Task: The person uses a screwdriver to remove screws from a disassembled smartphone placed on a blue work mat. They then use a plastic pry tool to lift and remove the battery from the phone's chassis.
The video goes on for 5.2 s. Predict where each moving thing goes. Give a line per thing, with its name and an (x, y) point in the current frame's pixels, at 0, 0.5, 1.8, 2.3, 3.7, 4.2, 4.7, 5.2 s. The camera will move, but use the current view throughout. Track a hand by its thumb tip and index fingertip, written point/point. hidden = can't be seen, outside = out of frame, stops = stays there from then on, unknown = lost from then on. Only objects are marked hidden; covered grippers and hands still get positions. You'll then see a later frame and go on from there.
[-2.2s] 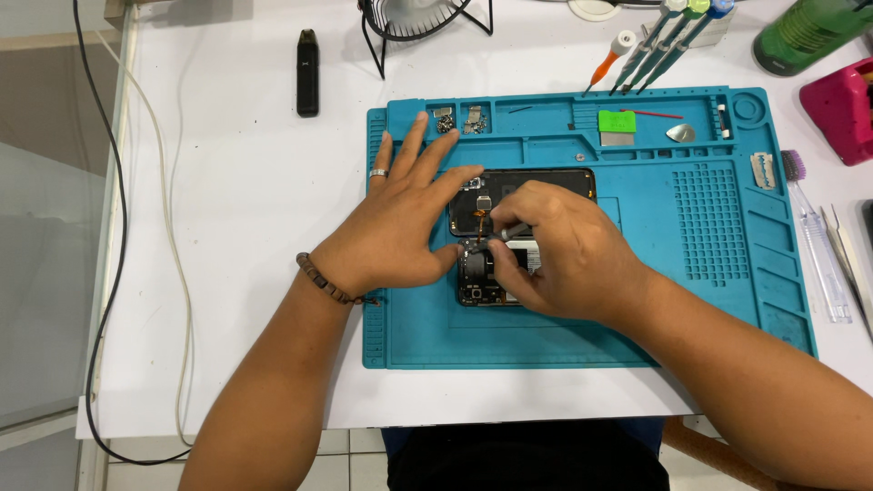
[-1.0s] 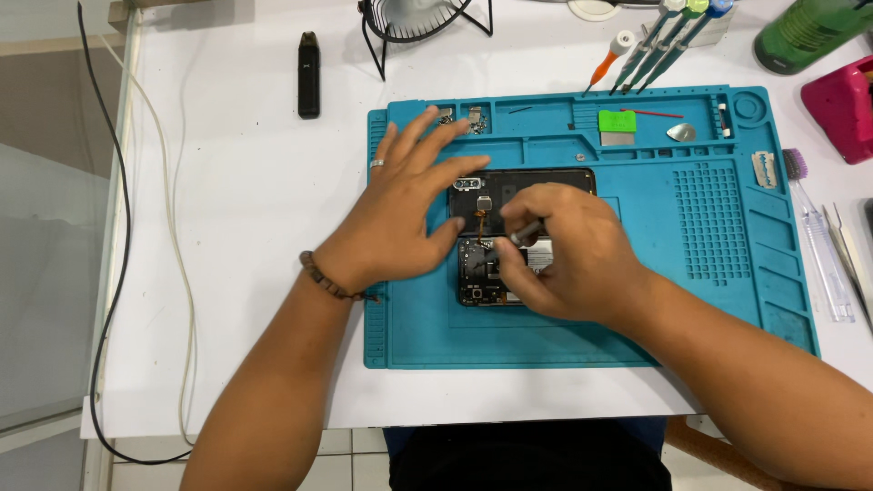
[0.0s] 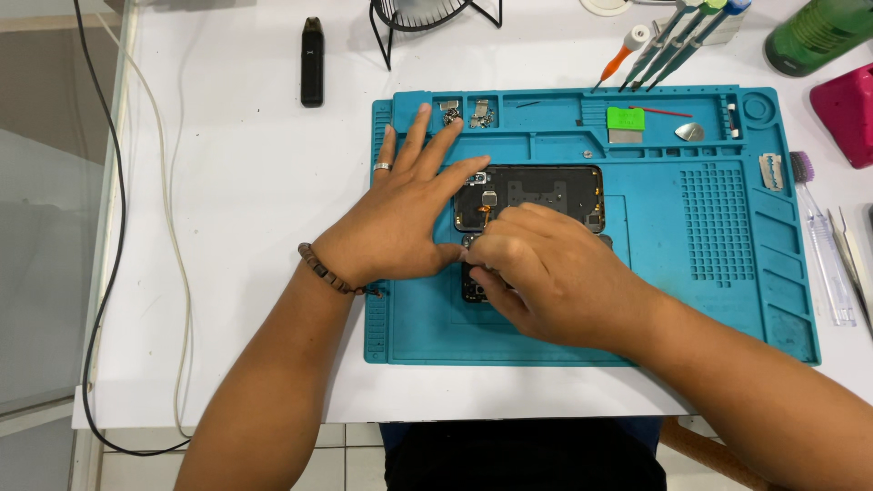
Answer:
silver precision screwdriver: (483, 263) (504, 249) (503, 250) (491, 261) (503, 257) (493, 262) stops
right hand: (474, 267)/(469, 254) (470, 264)/(498, 233) (471, 264)/(498, 235) (472, 280)/(489, 244) (471, 273)/(499, 246) (470, 281)/(492, 244) (490, 275)/(486, 250) (493, 266)/(481, 251)

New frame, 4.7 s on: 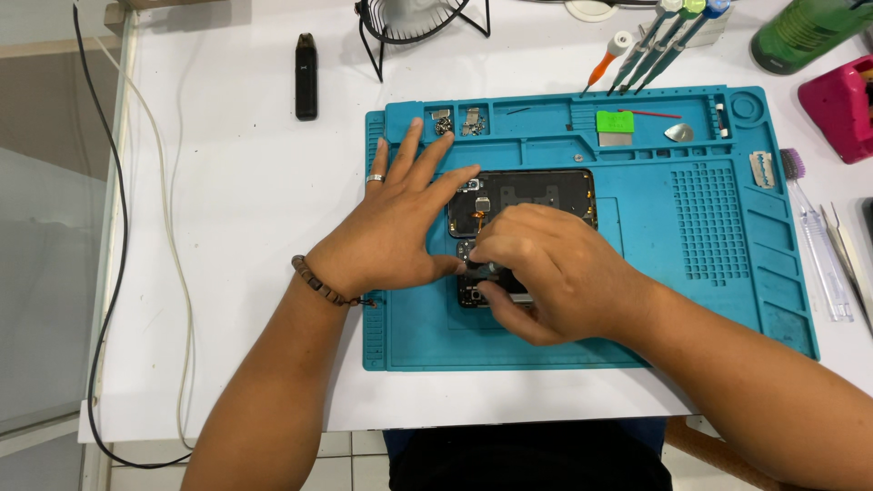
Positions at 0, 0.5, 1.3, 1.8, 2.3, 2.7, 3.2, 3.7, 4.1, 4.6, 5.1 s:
silver precision screwdriver: (484, 271) (484, 271) (483, 270) (487, 265) (482, 268) (553, 211) (573, 205) (560, 226) (495, 270) (481, 289) hidden
left hand: (465, 271)/(478, 167) (466, 271)/(476, 167) (467, 269)/(478, 168) (465, 272)/(477, 167) (464, 271)/(476, 168) (472, 239)/(491, 199) (506, 209)/(505, 210) (473, 220)/(498, 176) (465, 270)/(488, 171) stops
right hand: (481, 281)/(475, 256) (484, 271)/(470, 258) (460, 293)/(477, 253) (462, 281)/(479, 251) (482, 273)/(474, 250) (530, 220)/(539, 194) (559, 202)/(578, 185) (535, 233)/(552, 204) (480, 280)/(480, 255) (460, 295)/(471, 275) (480, 296)/(462, 295)

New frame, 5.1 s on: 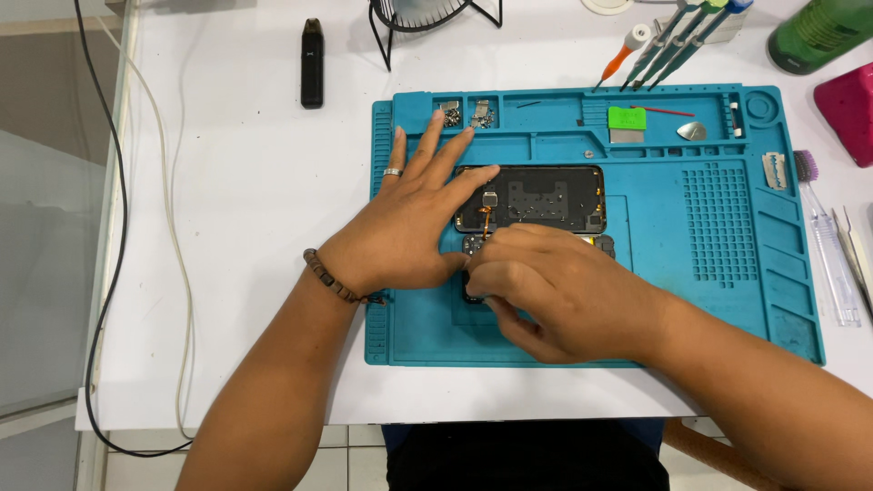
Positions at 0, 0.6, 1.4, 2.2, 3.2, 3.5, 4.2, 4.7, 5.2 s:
left hand: (473, 263)/(499, 169) (469, 261)/(499, 170) (469, 265)/(498, 170) (471, 283)/(501, 169) stops
right hand: (489, 292)/(472, 291) (490, 295)/(474, 293) (465, 310)/(490, 272) (478, 286)/(491, 279) (464, 309)/(486, 273) (481, 289)/(477, 281) (496, 289)/(477, 281) (480, 287)/(478, 280) (474, 291)/(488, 276)

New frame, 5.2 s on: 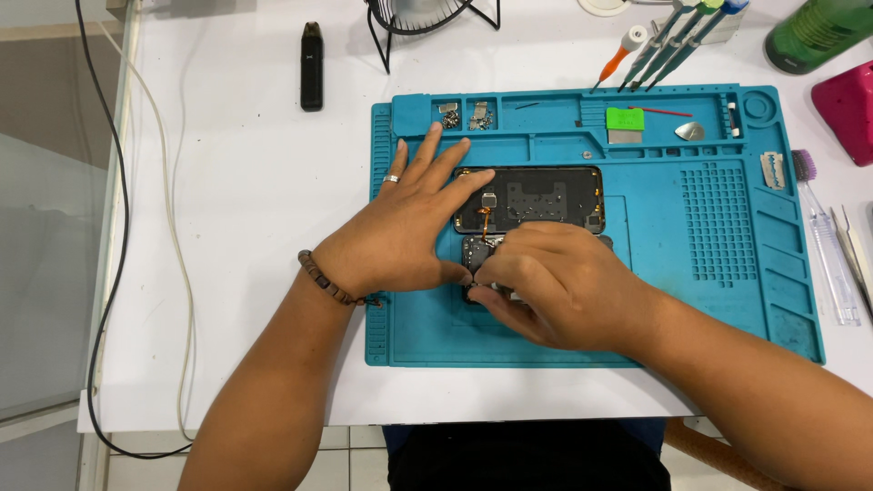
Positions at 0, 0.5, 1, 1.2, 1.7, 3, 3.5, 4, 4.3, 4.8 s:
right hand: (472, 291)/(485, 277) (468, 295)/(487, 274) (465, 309)/(486, 275) (475, 291)/(479, 280) (470, 296)/(486, 276) (475, 293)/(479, 278) (472, 294)/(482, 274) (469, 300)/(484, 275) (493, 293)/(473, 286) (482, 292)/(474, 281)

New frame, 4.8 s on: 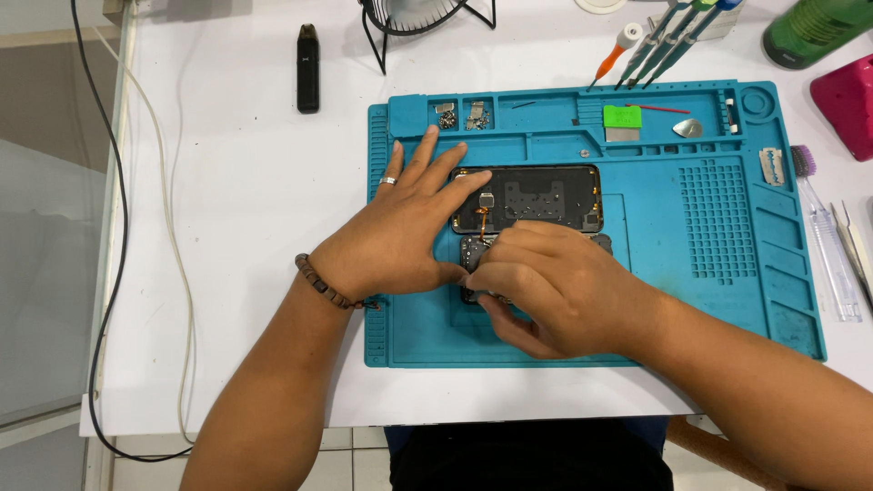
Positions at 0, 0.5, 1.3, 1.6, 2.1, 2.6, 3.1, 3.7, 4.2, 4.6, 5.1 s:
silver precision screwdriver: (488, 295) (495, 289) (571, 209) (576, 191) (620, 207) (597, 233) (583, 237) (577, 236) (570, 241) (567, 243) (569, 235)
black motherboard cover plate: (471, 254) (471, 254) (471, 254) (471, 254) (471, 254) (521, 262) (511, 251) (470, 221) (446, 223) hidden hidden
left hand: (468, 279)/(489, 173) (469, 280)/(490, 173) (464, 251)/(505, 178) (509, 219)/(508, 219) (497, 203)/(515, 192) (547, 288)/(486, 280) (500, 263)/(478, 282) (448, 242)/(425, 255) (436, 226)/(414, 237) (505, 235)/(495, 244) (502, 238)/(495, 248)
right hand: (479, 293)/(470, 282) (471, 293)/(474, 280) (544, 209)/(560, 195) (549, 189)/(566, 167) (628, 189)/(647, 147) (591, 199)/(568, 172) (573, 208)/(552, 183) (572, 200)/(552, 182) (562, 210)/(539, 186) (559, 209)/(538, 191) (568, 196)/(550, 184)

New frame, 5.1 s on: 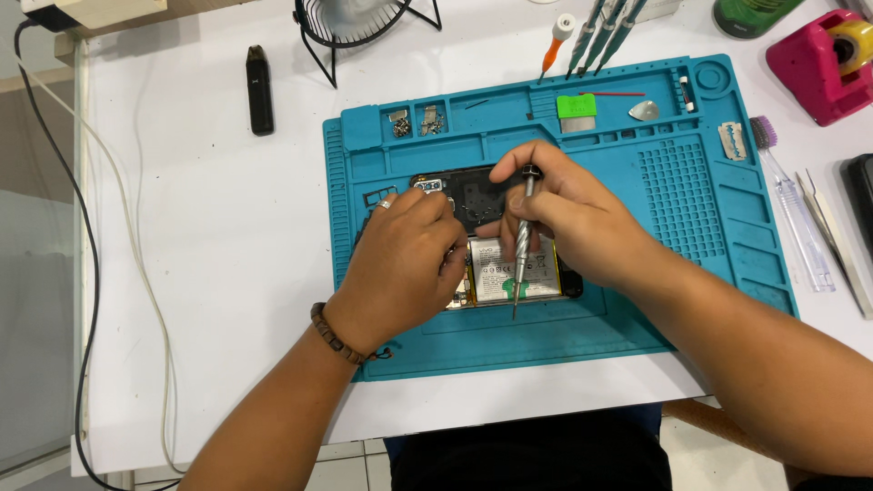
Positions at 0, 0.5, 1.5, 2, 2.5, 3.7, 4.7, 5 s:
silver precision screwdriver: (522, 236) (515, 206) (499, 206) (499, 206) (499, 204) (508, 192) (535, 159) (549, 154)
left hand: (459, 244)/(454, 254) (414, 209)/(409, 214) (368, 221)/(380, 210) (372, 241)/(383, 210) (380, 262)/(384, 222) (439, 266)/(429, 192) (426, 249)/(421, 183) (407, 262)/(406, 193)
right hand: (516, 197)/(498, 187) (529, 186)/(528, 156) (513, 188)/(509, 161) (513, 187)/(509, 159) (513, 187)/(509, 158) (508, 176)/(515, 165) (556, 128)/(555, 116) (573, 118)/(571, 103)

